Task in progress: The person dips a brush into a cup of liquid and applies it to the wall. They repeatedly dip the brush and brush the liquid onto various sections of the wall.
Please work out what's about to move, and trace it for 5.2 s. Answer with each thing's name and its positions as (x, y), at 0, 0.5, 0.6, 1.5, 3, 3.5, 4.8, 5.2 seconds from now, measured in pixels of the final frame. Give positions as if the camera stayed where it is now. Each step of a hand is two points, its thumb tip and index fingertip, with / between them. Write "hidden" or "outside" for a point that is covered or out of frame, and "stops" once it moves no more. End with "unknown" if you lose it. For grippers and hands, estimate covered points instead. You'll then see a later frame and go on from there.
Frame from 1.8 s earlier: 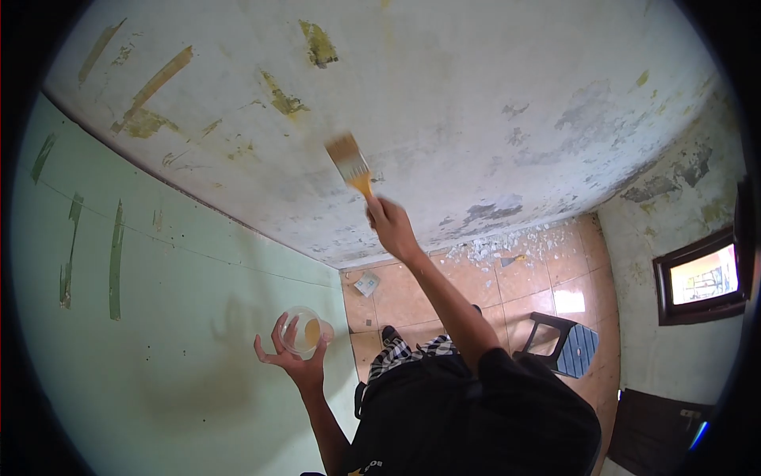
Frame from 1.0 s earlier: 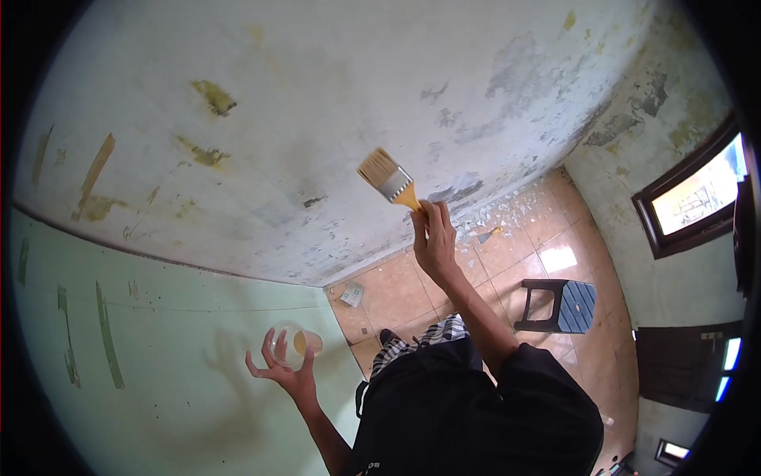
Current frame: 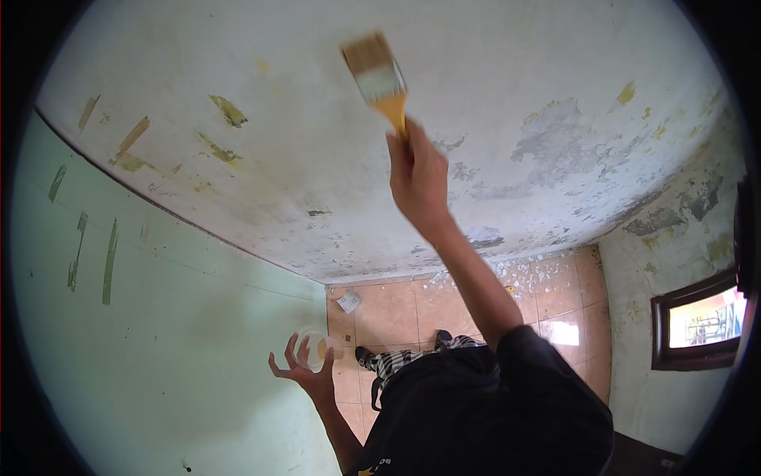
yellow-handled paintbrush: (388, 101) (425, 271) (443, 274) (360, 303) (422, 158) (402, 168) hidden (320, 180)
clear plastic cup: (315, 349) (297, 335) (298, 330) (357, 306) (379, 267) (318, 320) (225, 349) (229, 350)
left hand: (330, 350)/(273, 350) (318, 340)/(259, 331) (321, 334)/(263, 322) (383, 317)/(323, 296) (400, 279)/(338, 246) (337, 328)/(278, 309) (242, 358)/(199, 335) (247, 357)/(204, 337)
right hand: (393, 145)/(401, 128) (432, 284)/(434, 281) (451, 288)/(453, 285) (370, 300)/(372, 293) (452, 196)/(446, 203) (413, 200)/(407, 208) outside/(157, 8) (327, 203)/(323, 214)

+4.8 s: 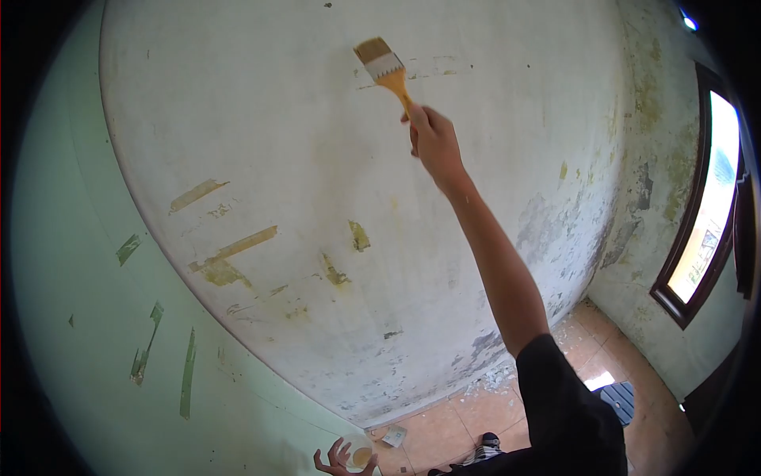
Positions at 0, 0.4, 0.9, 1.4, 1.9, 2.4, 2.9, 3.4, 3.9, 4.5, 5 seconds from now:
yellow-handled paintbrush: (391, 80) (428, 283) (362, 87) (413, 279) (372, 214) (321, 124) (397, 337) (574, 436) (493, 361) (459, 359) (464, 354)
clear plastic cup: (358, 453) (359, 457) (360, 451) (353, 451) (360, 464) (342, 462) (350, 470) (355, 459) (391, 450) (386, 455) (390, 444)
left hand: (380, 456)/(320, 449) (378, 459)/(326, 451) (380, 454)/(329, 444) (374, 453)/(318, 444) (381, 466)/(328, 459) (364, 465)/(308, 460) (371, 473)/(317, 466) (376, 462)/(323, 454) (406, 455)/(356, 443) (402, 459)/(352, 451) (407, 447)/(357, 441)
right hand: (417, 117)/(405, 137) (439, 296)/(433, 308) (382, 119)/(376, 141) (428, 303)/(425, 318) (386, 243)/(384, 260) (347, 162)/(343, 185) (419, 352)/(421, 356) (575, 418)/(576, 413) (506, 381)/(516, 380) (475, 379)/(486, 377) (468, 361)/(481, 355)

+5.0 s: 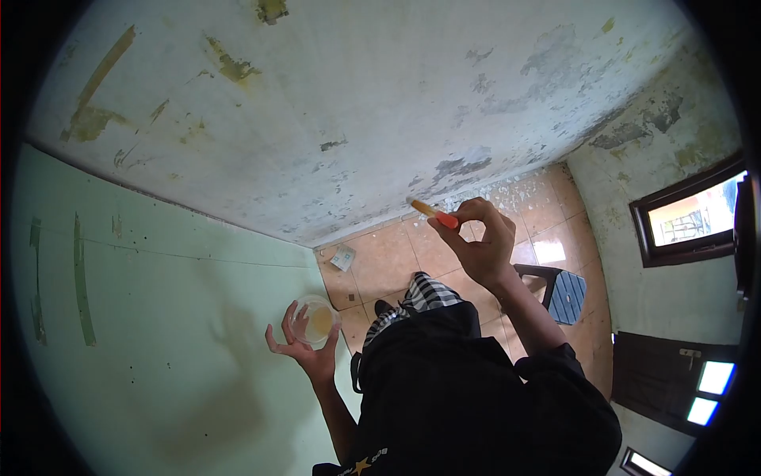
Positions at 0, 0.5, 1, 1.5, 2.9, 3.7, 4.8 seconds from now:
yellow-handled paintbrush: (428, 211) (458, 173) (420, 167) (358, 202) (195, 250) (198, 260) (230, 266)
clear plastic cup: (315, 321) (350, 279) (354, 266) (301, 295) (246, 324) stops
left hand: (337, 325)/(273, 320) (373, 285)/(303, 279) (377, 268)/(306, 269) (328, 299)/(255, 297) (271, 328)/(209, 322) (271, 330)/(210, 324) (271, 334)/(210, 328)
right hand: (432, 223)/(455, 220) (454, 170)/(469, 169) (425, 172)/(434, 161) (366, 207)/(369, 191) (248, 308)/(207, 233) (249, 311)/(206, 252) (238, 262)/(243, 181)

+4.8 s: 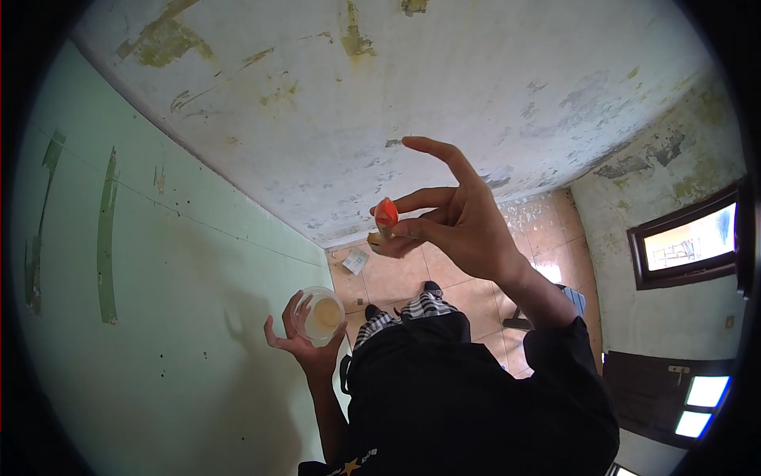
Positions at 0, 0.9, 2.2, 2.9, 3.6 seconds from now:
yellow-handled paintbrush: (382, 228) (375, 215) (341, 230) (287, 269) (305, 270)
clear plastic cup: (320, 314) (308, 317) (332, 284) (314, 283) (312, 273)
left hand: (343, 321)/(274, 312) (333, 322)/(258, 317) (359, 290)/(293, 274) (351, 285)/(275, 276) (352, 280)/(270, 270)
right hand: (404, 223)/(411, 145) (345, 228)/(426, 117) (350, 214)/(376, 144) (298, 261)/(306, 176) (326, 277)/(328, 215)

